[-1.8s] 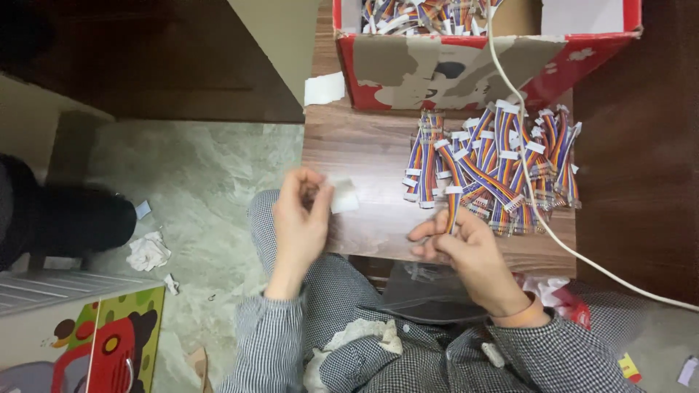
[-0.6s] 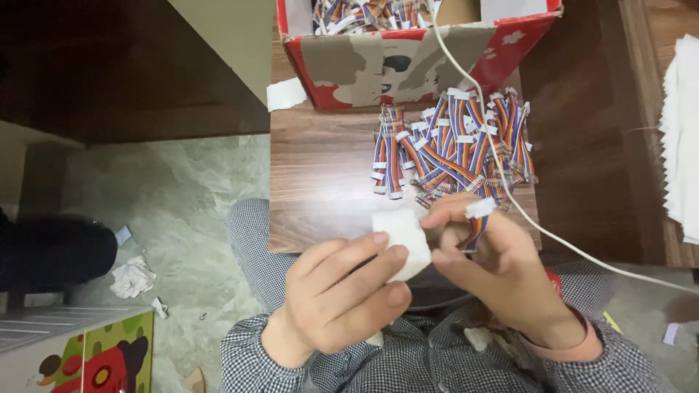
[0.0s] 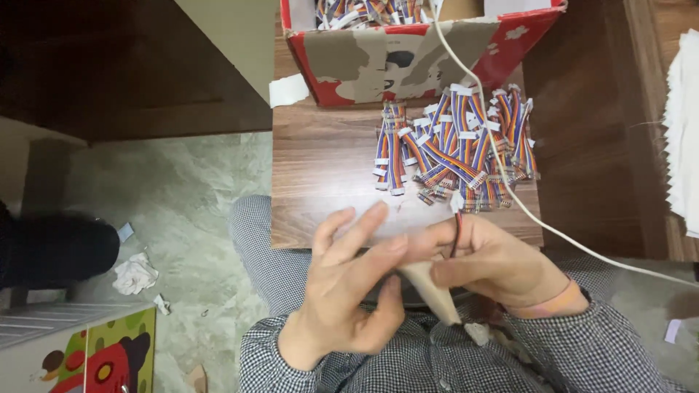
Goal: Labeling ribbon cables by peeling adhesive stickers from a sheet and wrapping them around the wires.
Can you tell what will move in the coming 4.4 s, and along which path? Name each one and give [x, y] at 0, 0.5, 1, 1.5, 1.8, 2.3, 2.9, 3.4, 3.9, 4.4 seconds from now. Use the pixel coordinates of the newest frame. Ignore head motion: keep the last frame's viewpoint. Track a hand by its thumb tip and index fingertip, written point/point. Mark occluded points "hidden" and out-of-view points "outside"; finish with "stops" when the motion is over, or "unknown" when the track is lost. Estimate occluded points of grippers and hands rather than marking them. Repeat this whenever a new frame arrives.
rainbow ribbon cable: [458, 227] [454, 236] [414, 280] [425, 263] [462, 232] [454, 236] [468, 194] [455, 215] [446, 262] [465, 243]
folded sticker backing sheet: [430, 288] [405, 233] [384, 226] [388, 237] [405, 250] [403, 249] [381, 223] [387, 231] [397, 232] [399, 256]
left hand: [391, 281]/[400, 244] [385, 236]/[379, 220] [376, 228]/[371, 217] [367, 230]/[370, 219] [354, 232]/[359, 226] [371, 234]/[368, 231] [348, 230]/[348, 223] [367, 240]/[343, 207] [389, 249]/[386, 232] [376, 249]/[376, 239]
right hand: [434, 282]/[399, 264] [415, 239]/[411, 214] [398, 249]/[389, 222] [398, 248]/[390, 226] [418, 246]/[408, 231] [413, 245]/[404, 237] [448, 201]/[419, 226] [416, 234]/[409, 226] [408, 255]/[403, 235] [409, 254]/[402, 241]

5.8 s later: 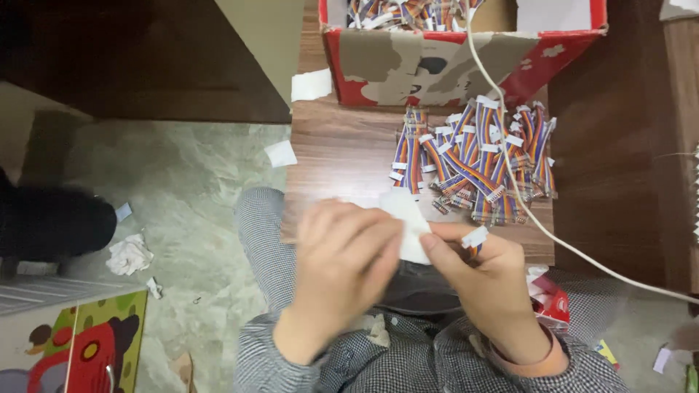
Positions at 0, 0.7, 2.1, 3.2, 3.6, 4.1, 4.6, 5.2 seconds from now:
rainbow ribbon cable: [474, 246] [455, 278] [470, 242] [465, 248] [448, 258] [470, 246] [472, 249] [453, 253]
folded sticker backing sheet: [407, 227] [408, 229] [401, 225] [400, 240] [383, 251] [396, 238] [400, 227] [397, 229]
white square sticker: hidden hidden hidden hidden [350, 227] [271, 206] [276, 210] [276, 210]
left hand: [396, 239]/[396, 223] [404, 245]/[401, 238] [337, 209]/[332, 200] [384, 237]/[382, 231] [335, 217]/[339, 214] [282, 209]/[278, 213] [396, 248]/[396, 232] [397, 243]/[394, 234]
right hand: [431, 248]/[427, 230] [418, 263]/[414, 241] [429, 244]/[415, 226] [421, 256]/[408, 246] [409, 264]/[397, 252] [425, 252]/[407, 240] [427, 256]/[410, 238] [418, 261]/[404, 242]

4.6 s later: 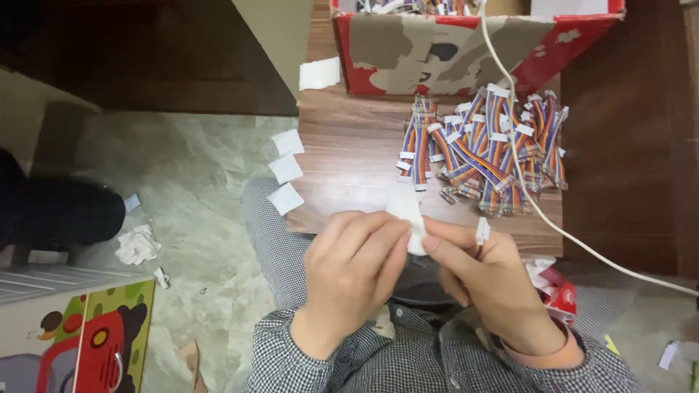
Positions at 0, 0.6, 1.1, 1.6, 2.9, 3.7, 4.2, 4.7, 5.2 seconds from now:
rainbow ribbon cable: [481, 241] [461, 246] [470, 246] [467, 242] [458, 253] [454, 256] [502, 241] [505, 243] [472, 265]
folded sticker backing sheet: [407, 218] [404, 221] [411, 230] [401, 245] [390, 239] [389, 256] [421, 245] [418, 243] [408, 258]
white square sticker: hidden hidden hidden hidden hidden [378, 243] [302, 217] [330, 237] [327, 239]
left hand: [404, 239]/[404, 223] [404, 234]/[402, 224] [404, 236]/[406, 224] [397, 241]/[393, 214] [392, 254]/[390, 243] [393, 251]/[389, 226] [313, 229]/[309, 223] [365, 282]/[336, 250] [388, 255]/[388, 250]
right hand: [434, 248]/[416, 229] [424, 253]/[410, 234] [428, 255]/[410, 238] [425, 256]/[403, 251] [418, 268]/[396, 248] [412, 269]/[389, 251] [459, 259]/[425, 249] [465, 245]/[424, 238] [417, 284]/[412, 241]

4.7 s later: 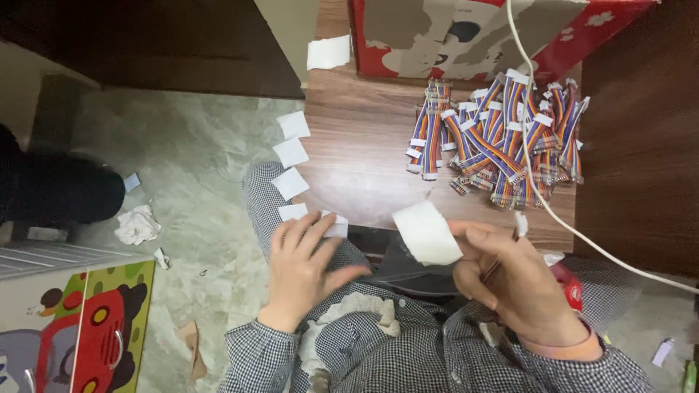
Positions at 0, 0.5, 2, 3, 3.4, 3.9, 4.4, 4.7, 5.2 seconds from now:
rainbow ribbon cable: [518, 234] [482, 256] [470, 276] [526, 248] [485, 268] [461, 294] [479, 278] [566, 268] [568, 249]
folded sticker backing sheet: [427, 233] [417, 248] [430, 238] [446, 221] [436, 226] [435, 234] [420, 238] [468, 238] [483, 216]
white square sticker: hidden hidden hidden hidden hidden hidden hidden [323, 194] [411, 235]
left hand: [370, 271]/[341, 238] [398, 244]/[397, 238] [427, 248]/[428, 233] [391, 277]/[377, 245] [432, 248]/[434, 235] [431, 252]/[430, 243] [400, 225]/[404, 217] [302, 194]/[305, 188] [414, 255]/[410, 243]
right hand: [476, 235]/[433, 228] [424, 274]/[420, 230] [432, 264]/[429, 247] [475, 240]/[467, 235] [448, 261]/[444, 240] [444, 271]/[439, 250] [439, 263]/[435, 247] [496, 261]/[491, 254] [511, 237]/[503, 231]

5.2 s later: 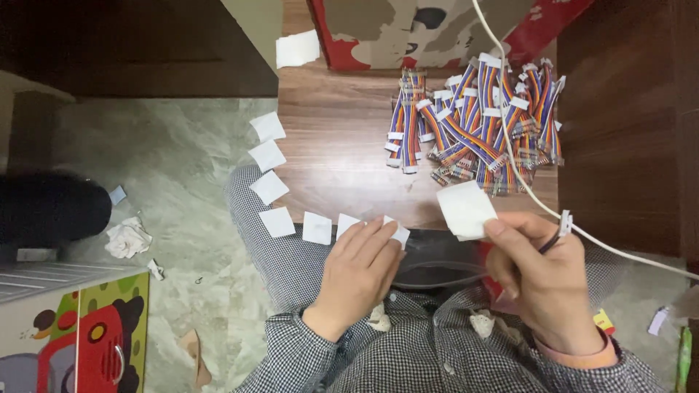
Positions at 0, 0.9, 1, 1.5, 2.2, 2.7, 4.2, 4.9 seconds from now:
rainbow ribbon cable: [553, 238] [470, 265] [467, 266] [490, 253] [603, 264] [574, 252] hidden [605, 284]
folded sticker backing sheet: [467, 210] [424, 216] [425, 217] [429, 226] [510, 212] [485, 210] [521, 327] [518, 251]
white square sticker: [398, 233] hidden hidden hidden hidden hidden [416, 232] [416, 232]
white square sticker: hidden hidden hidden [419, 233] [434, 227] [441, 233] stops
white square sticker: hidden hidden hidden hidden hidden hidden [376, 182] [501, 232]
left hand: [402, 252]/[397, 241] [430, 243]/[434, 231] [431, 242]/[430, 236] [441, 247]/[431, 218] [436, 243]/[436, 231] [446, 254]/[448, 242] [355, 190]/[359, 185] [495, 277]/[485, 264]
right hand: [496, 228]/[488, 223] [444, 259]/[437, 235] [441, 259]/[438, 236] [446, 253]/[435, 235] [538, 242]/[531, 216] [513, 245]/[500, 227] [583, 339]/[572, 347] [554, 296]/[539, 274]

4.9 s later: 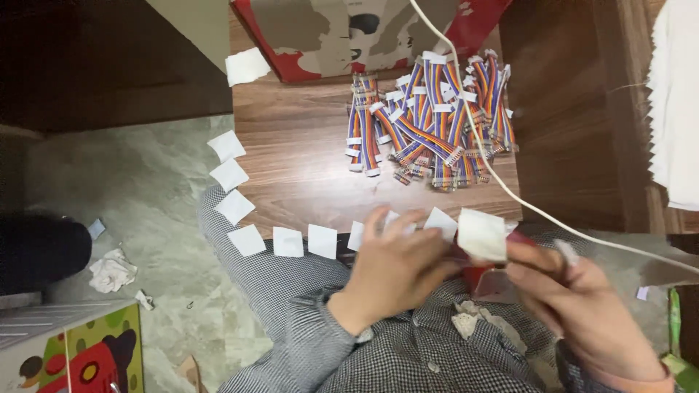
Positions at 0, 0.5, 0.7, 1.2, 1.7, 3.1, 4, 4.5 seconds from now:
rainbow ribbon cable: [565, 258] [518, 255] [509, 264] [514, 255] [510, 248] [658, 335] [565, 264] [492, 260]
folded sticker backing sheet: [482, 236] [440, 212] [436, 209] [429, 221] [423, 212] [593, 358] [472, 258] [426, 222]
left hand: [456, 265]/[447, 253] [440, 243]/[444, 232] [439, 241]/[437, 229] [420, 237]/[420, 228] [426, 237]/[430, 225] [395, 205]/[394, 201] [444, 226]/[460, 219] [415, 219]/[419, 215]
right hand: [520, 276]/[504, 256] [474, 273]/[438, 232] [466, 284]/[438, 236] [473, 277]/[435, 243] [470, 276]/[426, 239] [617, 361]/[597, 382] [516, 276]/[489, 265] [439, 265]/[440, 203]

